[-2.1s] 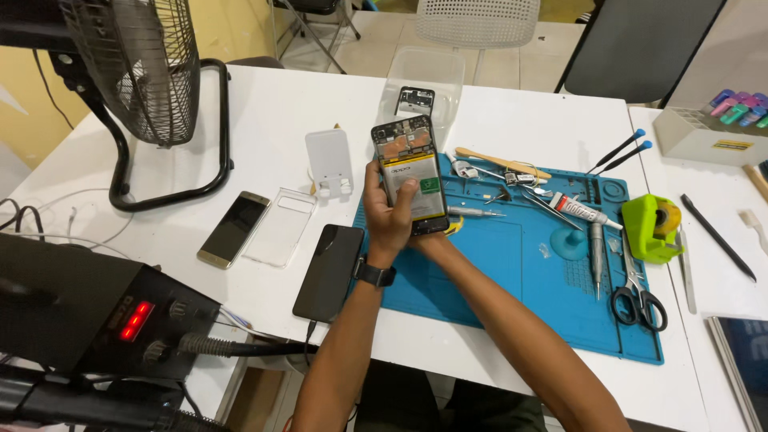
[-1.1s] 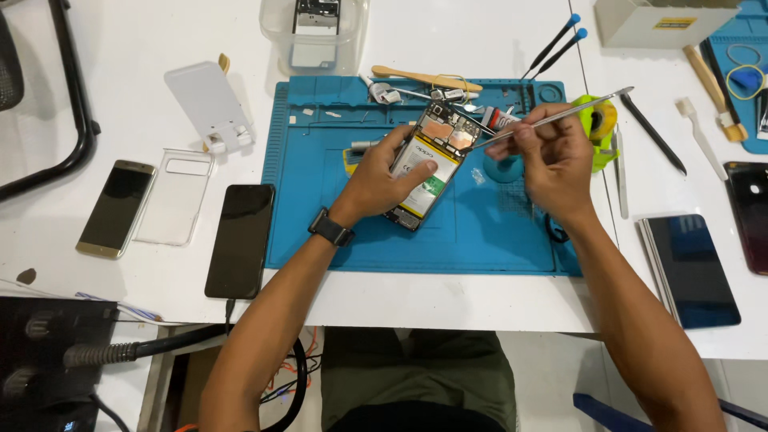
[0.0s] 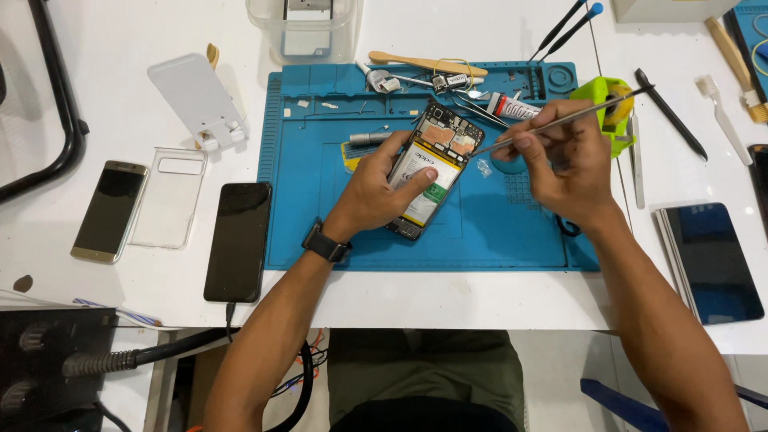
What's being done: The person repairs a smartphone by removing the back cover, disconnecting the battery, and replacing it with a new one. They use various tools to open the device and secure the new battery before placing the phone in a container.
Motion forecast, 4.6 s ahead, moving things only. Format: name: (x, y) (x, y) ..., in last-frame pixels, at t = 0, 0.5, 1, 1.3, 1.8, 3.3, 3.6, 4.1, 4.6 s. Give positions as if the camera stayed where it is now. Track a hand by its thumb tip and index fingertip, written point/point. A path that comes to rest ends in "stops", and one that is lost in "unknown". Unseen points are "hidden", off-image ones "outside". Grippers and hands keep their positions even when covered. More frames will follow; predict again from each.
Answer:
opened smartphone without back cover: (432, 170) (435, 174) (434, 165) (428, 148) (419, 134) (406, 127) (408, 128) (410, 131) (420, 132)
white OPPO battery with yellow edges: (425, 184) (428, 187) (431, 177) (429, 162) (423, 148) (411, 142) (413, 143) (414, 144) (426, 146)
thin metal pry tool: (562, 121) (559, 113) (564, 127) (559, 137) (536, 164) (501, 172) (497, 165) (495, 163) (579, 153)
left hand: (435, 172)/(432, 140) (435, 176)/(432, 143) (422, 151)/(435, 131) (428, 162)/(422, 118) (425, 167)/(403, 107) (422, 160)/(383, 98) (419, 162)/(384, 107) (418, 165)/(387, 108) (439, 168)/(403, 102)
right hand: (520, 136)/(534, 121) (518, 134)/(530, 119) (524, 134)/(541, 124) (520, 140)/(535, 133) (495, 156)/(515, 157) (478, 158)/(496, 166) (479, 155)/(494, 161) (481, 153)/(491, 161) (564, 131)/(558, 113)

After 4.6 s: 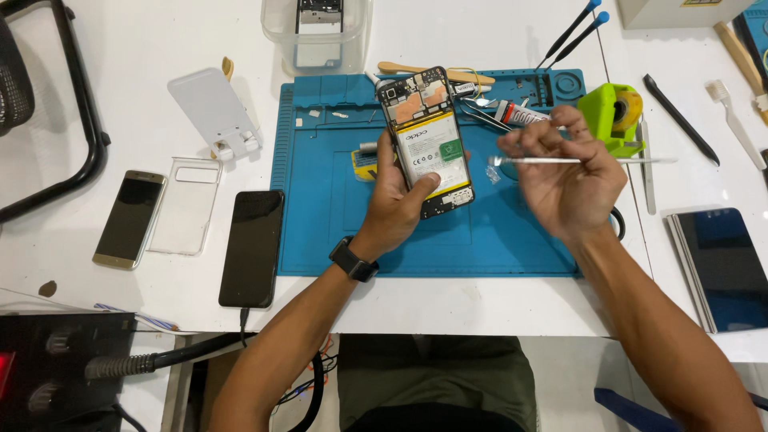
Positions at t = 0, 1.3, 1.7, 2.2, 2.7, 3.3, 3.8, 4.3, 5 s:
opened smartphone without back cover: (425, 143) (427, 161) (428, 162) (422, 156) (422, 197) (431, 228) stops
white OPPO battery with yellow edges: (431, 156) (430, 175) (432, 177) (434, 175) (499, 148) (464, 170) (462, 176) (505, 161) (559, 193)
thin metal pry tool: (582, 161) (485, 216) (505, 200) (508, 190) (556, 151) (523, 161) (520, 158) (554, 147) (601, 161)
left hand: (443, 177)/(408, 113) (406, 167)/(420, 133) (396, 158)/(444, 131) (385, 155)/(425, 134) (439, 199)/(439, 162) (456, 189)/(461, 156) (457, 187)/(458, 178) (470, 184)/(464, 133) (412, 153)/(418, 133)
right hand: (566, 140)/(560, 122) (442, 183)/(463, 149) (471, 164)/(464, 167) (477, 166)/(468, 156) (512, 138)/(505, 129) (467, 160)/(464, 163) (465, 163)/(468, 185) (515, 155)/(531, 121) (574, 188)/(587, 143)

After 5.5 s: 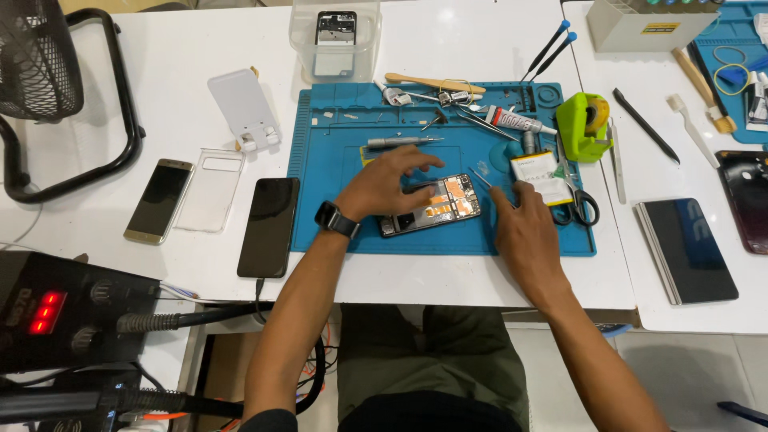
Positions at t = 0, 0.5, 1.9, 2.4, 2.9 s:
left hand: (432, 192)/(442, 166) (425, 188)/(437, 166) outside unknown
right hand: (510, 217)/(494, 193) (464, 227)/(450, 207) outside unknown

